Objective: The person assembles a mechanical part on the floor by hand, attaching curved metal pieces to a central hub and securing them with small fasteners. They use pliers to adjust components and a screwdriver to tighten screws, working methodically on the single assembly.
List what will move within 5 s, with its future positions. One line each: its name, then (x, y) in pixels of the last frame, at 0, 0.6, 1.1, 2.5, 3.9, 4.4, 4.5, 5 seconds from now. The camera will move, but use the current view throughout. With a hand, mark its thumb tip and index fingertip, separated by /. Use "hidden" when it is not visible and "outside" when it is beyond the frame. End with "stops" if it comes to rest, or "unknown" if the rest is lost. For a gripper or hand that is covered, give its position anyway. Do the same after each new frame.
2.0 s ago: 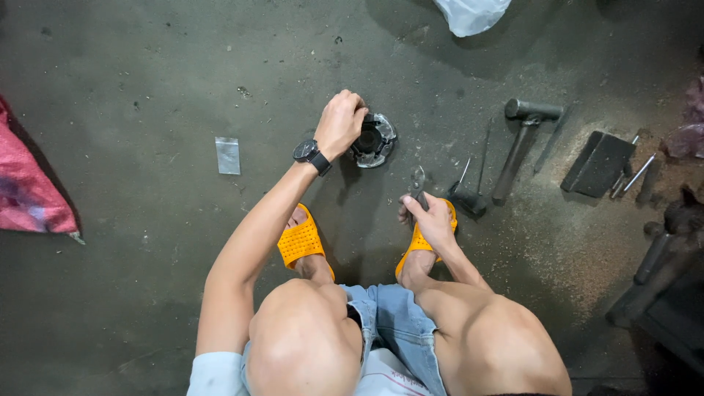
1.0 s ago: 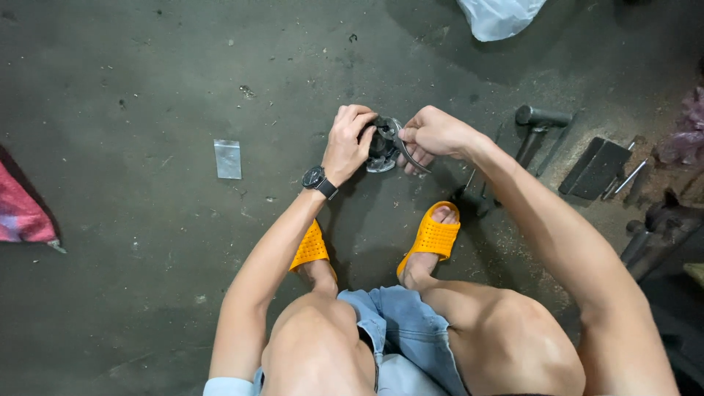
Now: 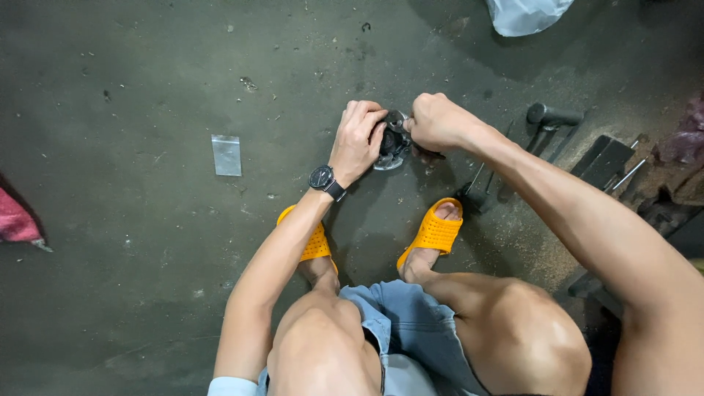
round metal clutch assembly: (391, 141) (391, 141) (391, 141) (381, 146) (381, 146) (392, 155) (390, 154) (400, 154)
metal pliers: (405, 125) (407, 126) (407, 126) (463, 200) (405, 146) (425, 153) (416, 170) (458, 134)
left hand: (383, 122)/(386, 116) (385, 122)/(388, 115) (385, 122)/(388, 115) (347, 16)/(353, 22) (399, 143)/(400, 143) (383, 138)/(383, 139) (377, 147)/(377, 148) (365, 167)/(367, 166)
right hand: (407, 122)/(415, 129) (407, 129)/(413, 151) (412, 121)/(422, 133) (451, 212)/(444, 211) (413, 160)/(412, 180) (419, 166)/(412, 178) (413, 180)/(404, 183) (442, 151)/(433, 157)

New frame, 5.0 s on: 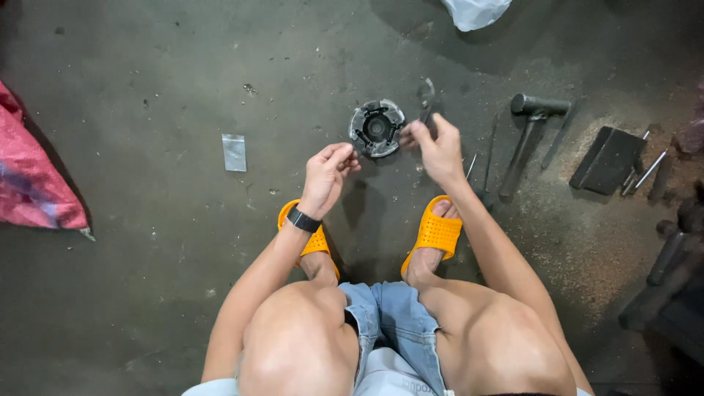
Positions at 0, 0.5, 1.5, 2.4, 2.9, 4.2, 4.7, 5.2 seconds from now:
metal pliers: (427, 106) (398, 146) (415, 128) (411, 130) (399, 137) (398, 130) (409, 82) (413, 90)
left hand: (350, 148)/(352, 147) (371, 154)/(371, 150) (367, 105)/(367, 106) (378, 111)/(379, 108) (371, 112)/(378, 103) (371, 114)/(376, 105) (369, 166)/(363, 111) (373, 168)/(371, 116)
right hand: (414, 123)/(407, 130) (377, 155)/(379, 157) (409, 134)/(403, 139) (411, 132)/(402, 139) (395, 113)/(393, 127) (395, 113)/(397, 133) (409, 84)/(402, 93) (436, 103)/(448, 80)

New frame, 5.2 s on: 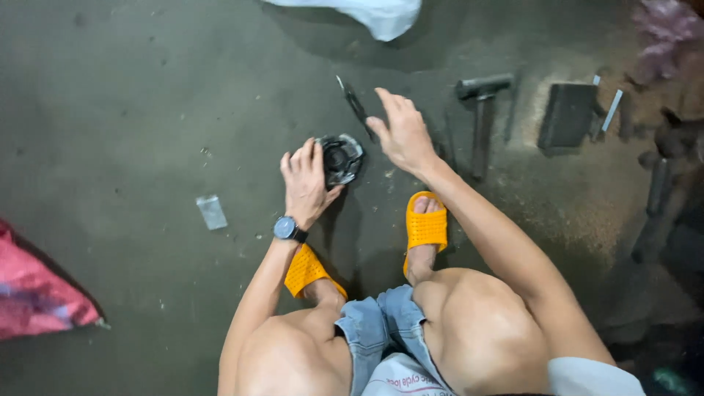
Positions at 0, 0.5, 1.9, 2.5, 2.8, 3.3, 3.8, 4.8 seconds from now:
round metal clutch assembly: (341, 160) (362, 181) (347, 178) (348, 177) (345, 175) (344, 184) (360, 178) (358, 183)
metal pliers: (355, 106) (362, 88) stops
thin dark screwdriver: (449, 134) hidden (340, 185) (342, 184) (347, 184) (371, 183) (397, 181) (353, 191)
left hand: (339, 189)/(319, 145) (348, 206)/(356, 161) (336, 186)/(326, 164) (339, 182)/(328, 167) (339, 177)/(327, 170) (341, 179)/(325, 172) (350, 204)/(366, 166) (347, 191)/(336, 169)
right hand: (373, 117)/(378, 92) (449, 141)/(455, 138) (349, 197)/(346, 201) (347, 196)/(345, 198) (351, 189)/(353, 188) (335, 165)/(340, 163) (411, 191)/(409, 185) (361, 202)/(359, 202)

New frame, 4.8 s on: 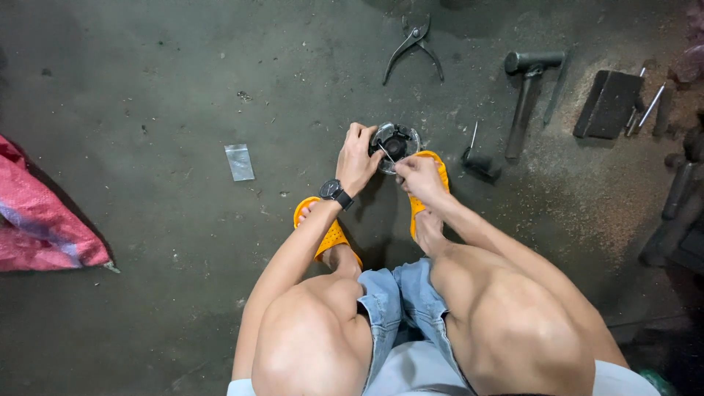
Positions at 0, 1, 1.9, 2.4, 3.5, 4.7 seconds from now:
thin dark screwdriver: (388, 155) (389, 154) (453, 138) (403, 143) (390, 153) (395, 109)
left hand: (382, 154)/(375, 130) (384, 149)/(374, 133) (386, 171)/(409, 131) (380, 167)/(374, 138) (383, 154)/(377, 133) (386, 147)/(373, 137)
right hand: (398, 165)/(394, 167) (396, 155)/(392, 156) (465, 143)/(469, 142) (413, 145)/(416, 146) (393, 162)/(390, 161) (406, 118)/(410, 114)

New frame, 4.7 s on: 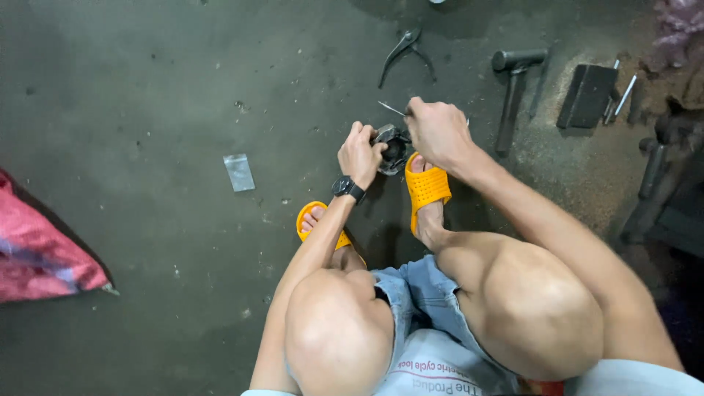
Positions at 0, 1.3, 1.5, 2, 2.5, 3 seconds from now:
round metal clutch assembly: (391, 148) (409, 150) (408, 150) (386, 108) (380, 108) (379, 107)
metal pliers: (407, 51) (407, 51) (401, 41) (455, 113) (444, 116) (442, 116)
thin dark screwdriver: (394, 110) (478, 88) stops
left hand: (386, 147)/(374, 139) (404, 178)/(403, 136) (401, 179)/(403, 134) (381, 138)/(368, 78) (387, 137)/(370, 88) (388, 136)/(370, 87)
right hand: (409, 119)/(413, 114) (396, 48)/(428, 35) (400, 55)/(412, 44) (457, 127)/(460, 105) (430, 108)/(427, 112) (444, 104)/(425, 103)

